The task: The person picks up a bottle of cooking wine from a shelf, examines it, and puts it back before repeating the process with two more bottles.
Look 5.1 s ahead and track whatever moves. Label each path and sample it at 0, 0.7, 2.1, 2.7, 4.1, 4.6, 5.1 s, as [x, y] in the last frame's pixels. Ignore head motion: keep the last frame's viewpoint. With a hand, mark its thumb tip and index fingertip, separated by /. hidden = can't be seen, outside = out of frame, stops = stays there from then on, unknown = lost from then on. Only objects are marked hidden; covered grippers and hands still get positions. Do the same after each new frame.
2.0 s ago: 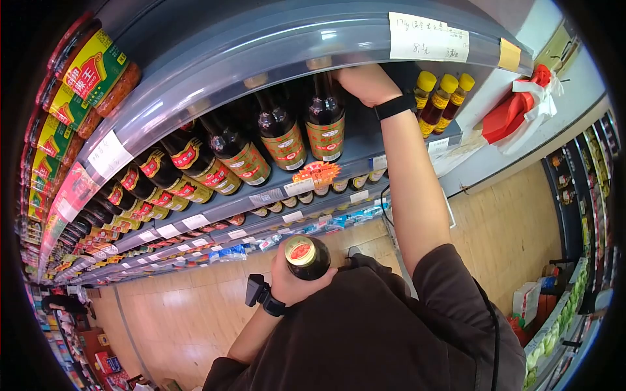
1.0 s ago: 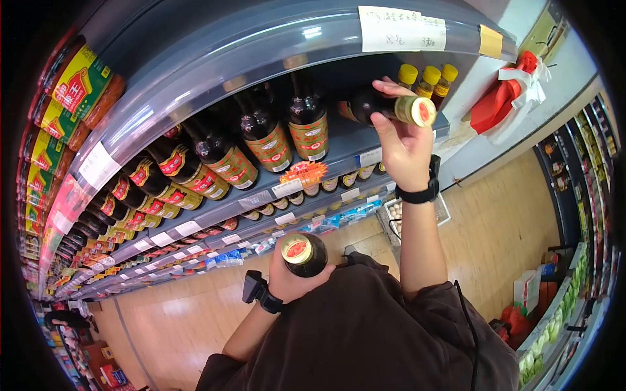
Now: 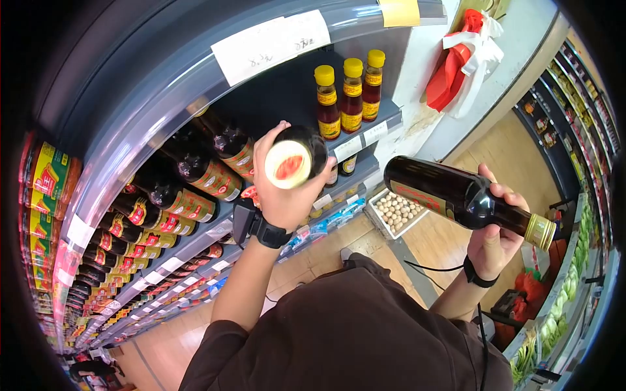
dark cooking wine bottle with gold cap: [298, 156] [291, 111] [285, 111] [285, 111] [285, 111] [283, 101] [267, 106]
dark cooking wine bottle with gold cap: [455, 195] [454, 188] [328, 245] [238, 294] [243, 298] [242, 298] [238, 298]
dark cooking wine bottle with gold cap: [233, 145] [233, 145] [233, 145] [236, 145] [233, 120] stops
left hand: [330, 162]/[288, 129] [319, 117]/[269, 97] [344, 262]/[308, 211] [263, 297]/[232, 275] [267, 302]/[237, 280] [267, 303]/[237, 281] [262, 302]/[232, 281]
right hand: [491, 241]/[508, 193] [485, 220]/[495, 182] [338, 264]/[311, 231] [243, 168]/[251, 124] [265, 136]/[276, 120] [273, 128]/[291, 111] [253, 142]/[274, 105]

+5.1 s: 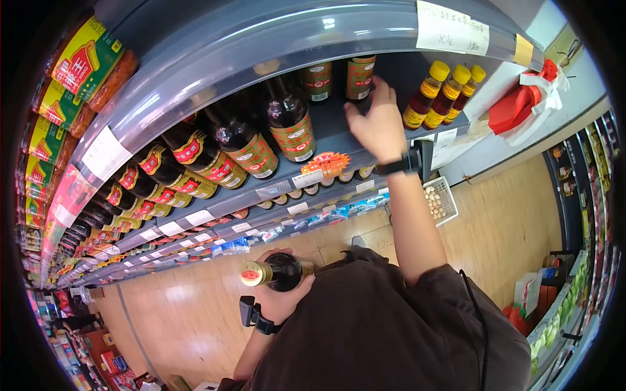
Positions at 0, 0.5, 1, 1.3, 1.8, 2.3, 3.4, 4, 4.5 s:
dark cooking wine bottle with gold cap: [283, 271] [283, 269] [283, 263] [282, 257] [295, 260] [313, 289] [377, 298] [343, 311] [323, 312]
dark cooking wine bottle with gold cap: [290, 122] [295, 116] [362, 93] [370, 86] [368, 107] stops
left hand: [310, 278]/[279, 251] [311, 277]/[283, 249] [309, 272]/[284, 247] [308, 267]/[292, 245] [275, 259]/[303, 244] [279, 269]/[315, 262] [337, 290]/[373, 271] [306, 301]/[342, 284] [284, 299]/[321, 286]
right hand: [345, 107]/[375, 79] [290, 144]/[314, 111] [349, 113]/[372, 90] [357, 105]/[384, 78] [330, 278]/[322, 245] [319, 354]/[332, 277] [399, 356]/[397, 276] [363, 368]/[366, 289] unknown

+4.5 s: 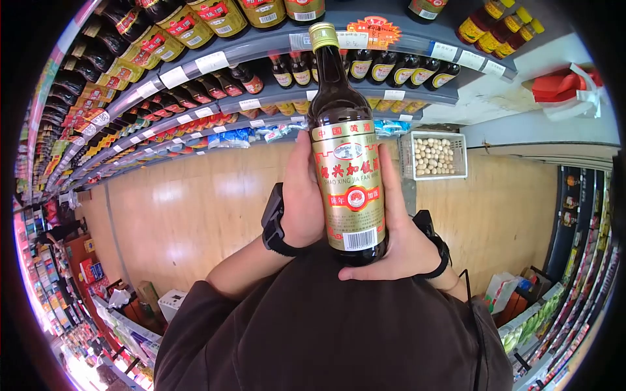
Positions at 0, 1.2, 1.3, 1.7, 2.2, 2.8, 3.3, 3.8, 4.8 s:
dark cooking wine bottle with gold cap: [346, 164] [344, 147] [346, 144] [344, 145] [342, 147] [350, 137] [349, 125] [342, 138] [348, 149]
left hand: [297, 132]/[353, 124] [295, 115]/[357, 113] [294, 113]/[357, 112] [293, 111]/[355, 111] [292, 113]/[348, 113] [311, 126]/[338, 110] [323, 112]/[328, 92] [359, 149]/[336, 102] [366, 154]/[351, 111]

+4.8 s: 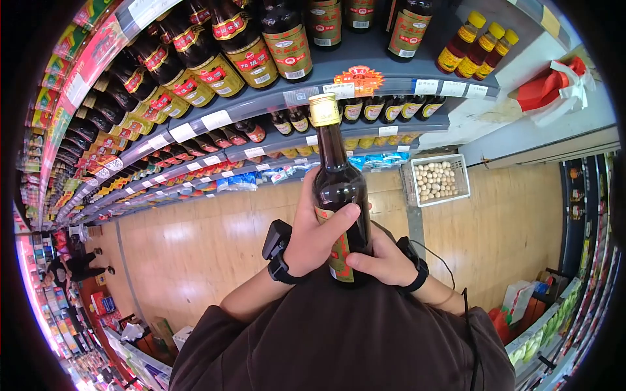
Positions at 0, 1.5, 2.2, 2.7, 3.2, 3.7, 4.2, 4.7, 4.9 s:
dark cooking wine bottle with gold cap: [340, 202] [345, 198] [337, 203] [334, 201] [332, 202] [318, 211] [330, 223] [351, 222] [354, 208]
left hand: [354, 208]/[340, 169] [348, 199]/[340, 167] [338, 192]/[332, 164] [319, 178]/[323, 155] [309, 173]/[325, 158] [276, 165]/[336, 166] [297, 169]/[335, 175] [321, 174]/[349, 179] [323, 183]/[352, 182]
right hand: [346, 260]/[336, 215] [350, 258]/[339, 215] [353, 242]/[353, 225] [356, 237]/[336, 216] [352, 245]/[341, 222] [361, 257]/[349, 219] [342, 240]/[341, 198] [340, 235]/[354, 176] [345, 227]/[360, 172]

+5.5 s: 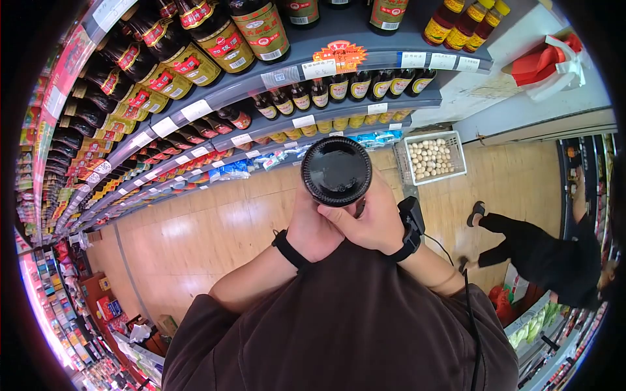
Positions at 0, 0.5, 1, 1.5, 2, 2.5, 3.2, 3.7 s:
dark cooking wine bottle with gold cap: [336, 174] [345, 194] [320, 177] [345, 204] [352, 212] [349, 225] [355, 181] [326, 155]
left hand: [312, 168]/[340, 174] [298, 160]/[334, 161] [335, 185]/[294, 142] [364, 222]/[346, 175] [366, 234]/[350, 184] [367, 260]/[351, 210] [358, 233]/[357, 167] [348, 173]/[324, 144]
right hand: [324, 213]/[343, 151] [335, 225]/[343, 157] [353, 231]/[353, 168] [341, 221]/[343, 172] [340, 224]/[346, 173] [347, 213]/[358, 167] [344, 243]/[334, 183] [331, 222]/[338, 160]

